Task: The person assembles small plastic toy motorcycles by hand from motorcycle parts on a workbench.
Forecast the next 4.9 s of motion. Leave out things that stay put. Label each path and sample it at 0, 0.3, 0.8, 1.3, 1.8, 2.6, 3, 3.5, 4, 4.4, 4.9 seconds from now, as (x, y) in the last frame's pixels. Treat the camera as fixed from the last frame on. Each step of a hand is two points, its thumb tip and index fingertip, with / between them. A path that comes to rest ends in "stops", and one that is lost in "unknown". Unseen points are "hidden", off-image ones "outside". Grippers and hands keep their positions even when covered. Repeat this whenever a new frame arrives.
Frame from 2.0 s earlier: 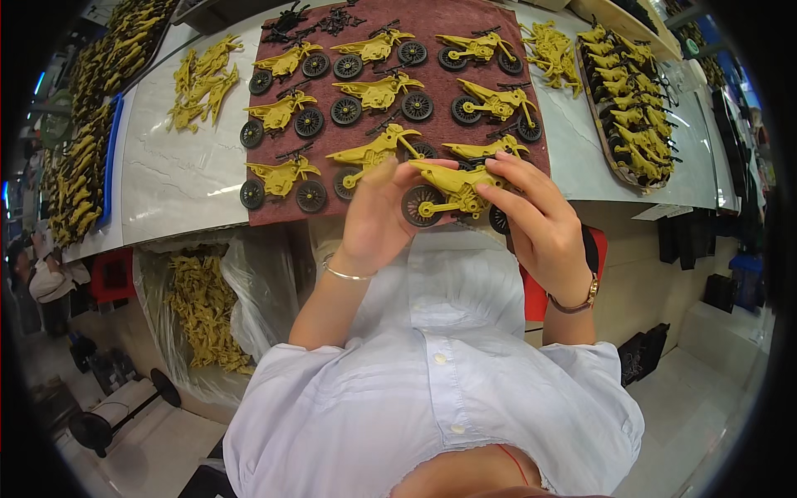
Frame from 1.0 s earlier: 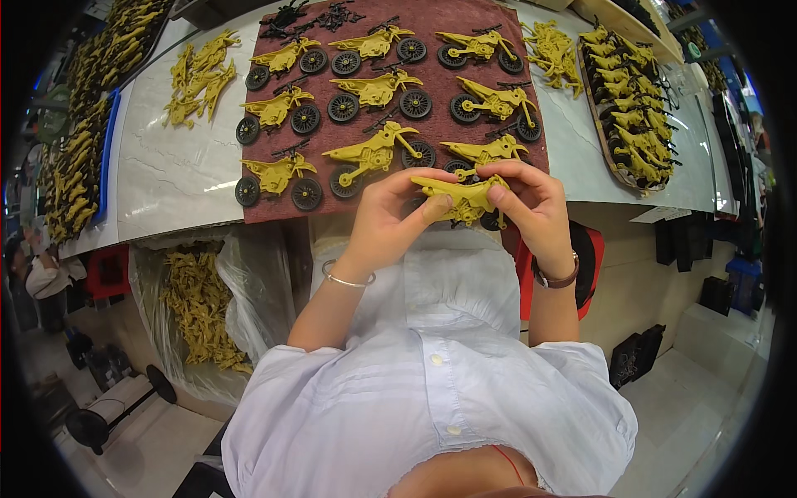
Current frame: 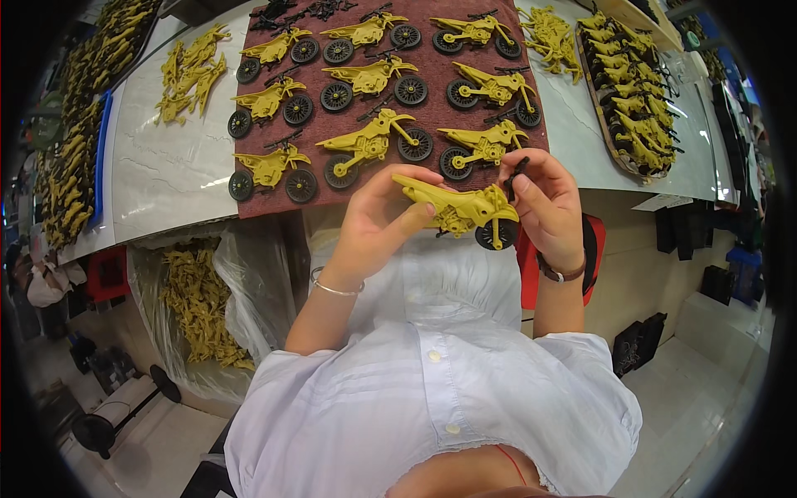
yellow toy motorcycle: (461, 208) (457, 208) (460, 216) (464, 217) (463, 214) (462, 212) (464, 211) (468, 205) (474, 174) stops
left hand: (429, 208)/(432, 177) (454, 239)/(437, 184) (457, 243)/(446, 195) (459, 244)/(452, 196) (462, 244)/(451, 195) (462, 238)/(449, 183) (436, 191)/(450, 179) (438, 188)/(447, 173) (451, 199)/(450, 175) (445, 204)/(440, 174) (443, 207)/(440, 178)
right hand: (519, 182)/(507, 157) (510, 199)/(509, 171) (501, 196)/(494, 182) (497, 199)/(490, 185) (505, 197)/(492, 162) (486, 216)/(481, 194) (494, 207)/(486, 191) (491, 214)/(487, 183) (501, 195)/(501, 165) (488, 203)/(497, 171) (483, 206)/(494, 175)

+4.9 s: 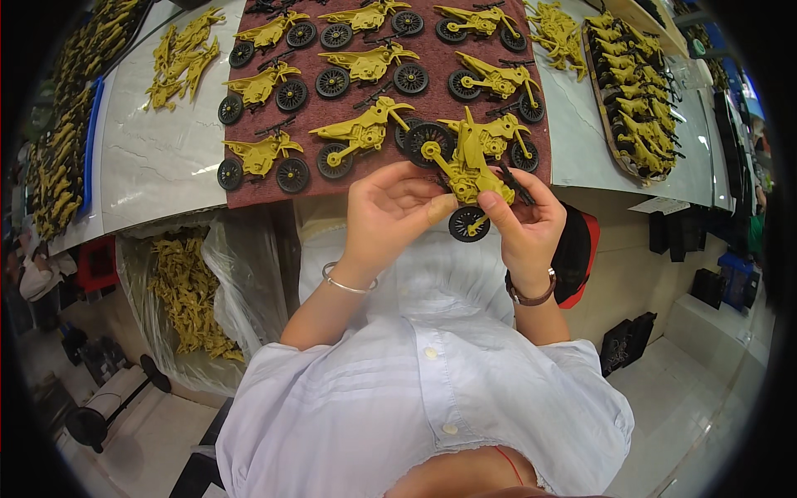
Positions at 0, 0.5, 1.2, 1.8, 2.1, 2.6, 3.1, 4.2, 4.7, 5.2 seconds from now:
yellow toy motorcycle: (472, 171) (475, 172) (471, 177) (459, 199) (451, 204) (458, 214) (448, 214) (431, 196) (453, 120) (485, 74)
left hand: (441, 201)/(439, 170) (442, 196)/(436, 176) (453, 204)/(442, 161) (444, 206)/(438, 149) (442, 221)/(431, 176) (442, 228)/(435, 186) (456, 246)/(459, 205) (443, 222)/(451, 180) (479, 159)/(467, 113) (470, 49)/(457, 30)
right hand: (483, 202)/(495, 170) (487, 200)/(499, 173) (484, 204)/(498, 175) (471, 222)/(484, 193) (463, 225)/(476, 200) (483, 232)/(490, 197) (464, 239)/(476, 172) (450, 230)/(464, 175) (550, 114)/(557, 90) (538, 37)/(566, 35)

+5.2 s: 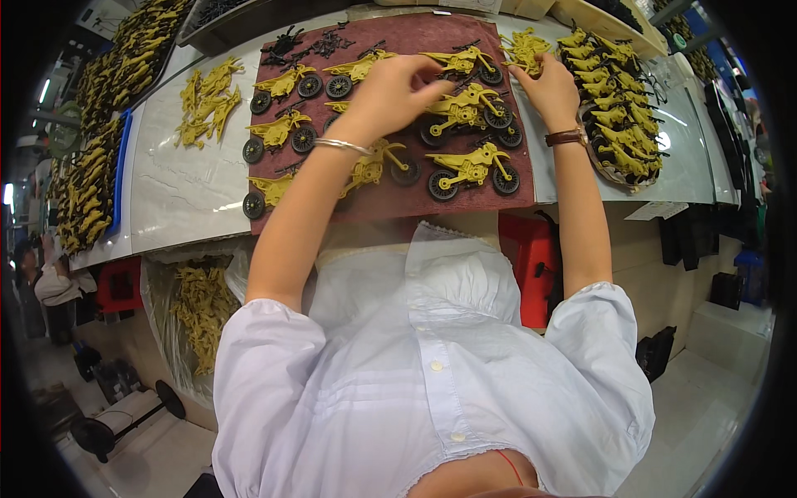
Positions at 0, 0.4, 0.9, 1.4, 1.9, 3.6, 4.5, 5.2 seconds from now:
yellow toy motorcycle: (367, 114) (367, 114) (372, 107) (351, 106) (429, 195) (439, 207) (444, 183) (449, 204)
yellow motorcycle body shell: hidden (541, 77) (541, 121) (550, 124) (430, 193) (437, 207) (442, 182) (447, 204)
left hand: (447, 91)/(437, 74) (330, 113)/(324, 104) (337, 88)/(344, 95) (302, 98)/(329, 88) (370, 166)/(405, 161) (420, 203)/(423, 187) (422, 213)/(429, 199) (425, 236)/(426, 226)
right hand: (513, 68)/(541, 61) (543, 81)/(553, 74) (556, 143)/(560, 130) (571, 158)/(577, 142) (487, 203)/(472, 181) (474, 207)/(470, 183) (461, 206)/(465, 173) (449, 228)/(453, 200)

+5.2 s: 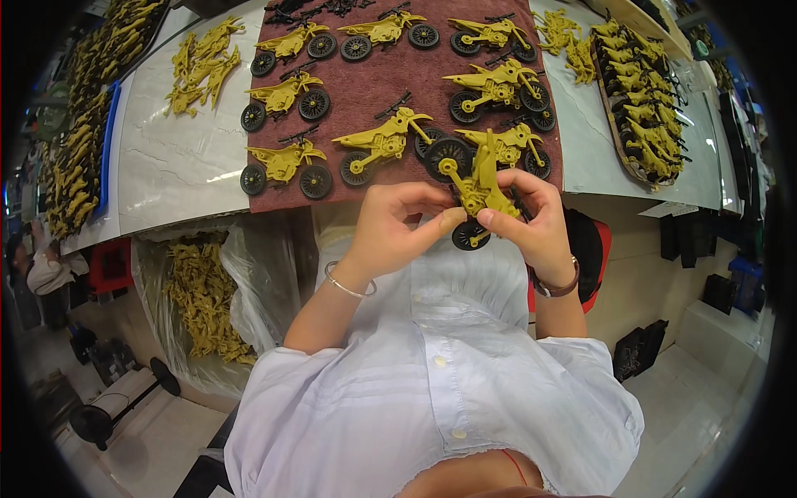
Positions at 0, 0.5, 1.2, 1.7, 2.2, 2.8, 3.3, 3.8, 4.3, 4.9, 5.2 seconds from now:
yellow toy motorcycle: (479, 187) (474, 186) (461, 208) (481, 212) (477, 193) (473, 198) (465, 194) (465, 173) (396, 84) stops
yellow motorcycle body shell: (479, 187) (474, 186) (461, 210) (481, 215) (473, 198) (471, 203) (463, 196) (462, 176) (396, 84) stops
yellow motorcycle body shell: (580, 59) (580, 59) (580, 59) (580, 59) (580, 59) (580, 59) (580, 59) (580, 59) (580, 59) (587, 82) (589, 90)
left hand: (452, 221)/(454, 209) (453, 202)/(452, 174) (450, 197)/(448, 167) (468, 238)/(466, 200) (469, 220)/(468, 170) (467, 225)/(469, 179) (466, 219)/(462, 175) (463, 189)/(465, 143) (401, 62)/(393, 57) (371, 37)/(357, 25) (354, 11)/(356, 14)
right hand: (482, 215)/(486, 183) (475, 212)/(475, 190) (458, 232)/(461, 202) (487, 212)/(493, 188) (488, 215)/(506, 152) (498, 213)/(507, 175) (476, 217)/(486, 168) (476, 219)/(480, 137) (566, 76)/(576, 61) (584, 110)/(595, 102) (586, 117)/(594, 113)

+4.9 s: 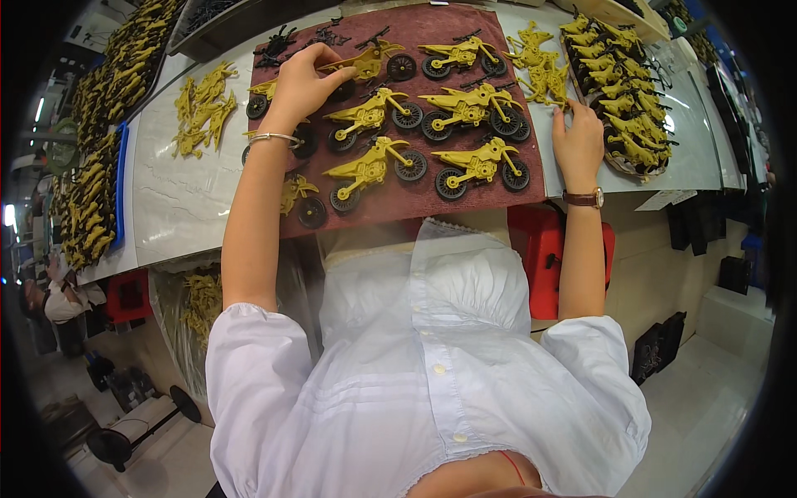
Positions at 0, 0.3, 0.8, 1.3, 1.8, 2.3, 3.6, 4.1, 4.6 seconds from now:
yellow toy motorcycle: (366, 65) (353, 56) (400, 150) (422, 195) (427, 200) (440, 213) (444, 188) stops
yellow motorcycle body shell: (552, 86) (554, 93) (450, 141) (415, 190) (418, 198) (432, 213) (440, 188) stops
left hand: (349, 73)/(336, 62) (330, 51)/(333, 52) (348, 130)/(384, 128) (367, 165)/(418, 166) (418, 203)/(421, 181) (427, 215)/(432, 188) (422, 214)/(424, 209) (418, 208)/(425, 208) (411, 218)/(420, 212)
right hand: (561, 112)/(571, 103) (563, 120)/(571, 114) (512, 161)/(498, 139) (489, 197)/(472, 182) (490, 208)/(472, 190) (470, 218)/(460, 188) (460, 220)/(462, 185) stops

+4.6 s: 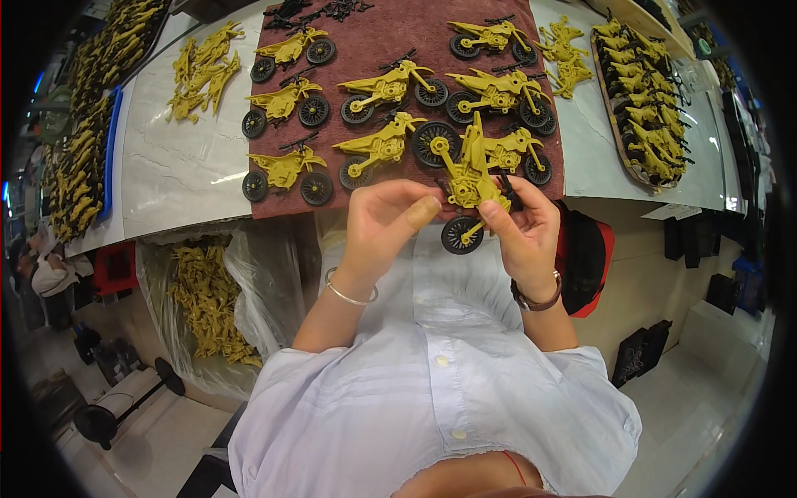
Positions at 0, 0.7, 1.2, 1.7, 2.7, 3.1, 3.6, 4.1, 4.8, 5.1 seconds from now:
yellow toy motorcycle: (470, 178) (461, 201) (439, 196) (454, 214) (406, 191) (398, 60) (403, 36) stops
yellow toy motorcycle: (290, 52) (290, 52) (290, 52) (290, 52) (290, 52) (290, 52) (291, 52) (291, 51) (277, 31) (413, 115)
yellow motorcycle body shell: (470, 178) (461, 201) (439, 198) (451, 219) (401, 193) (398, 60) (403, 36) stops
yellow motorcycle body shell: hidden hidden hidden hidden (569, 75) (583, 94) (587, 132) (587, 156) (593, 149) (518, 137)
left hand: (432, 204)/(441, 198) (442, 204)/(439, 168) (405, 181)/(401, 154) (439, 240)/(444, 209) (397, 208)/(415, 180) (408, 82)/(394, 53) (351, 15)/(345, 6) (271, 66)/(255, 53) (239, 42)/(260, 35) (339, 90)/(380, 82)
right hand: (484, 212)/(487, 180) (469, 235)/(477, 199) (461, 229)/(475, 185) (462, 237)/(468, 207) (561, 105)/(572, 81) (571, 109)/(579, 99) (579, 142)/(589, 143) (587, 173)/(604, 163) (603, 176)/(610, 164) (552, 168)/(565, 143)

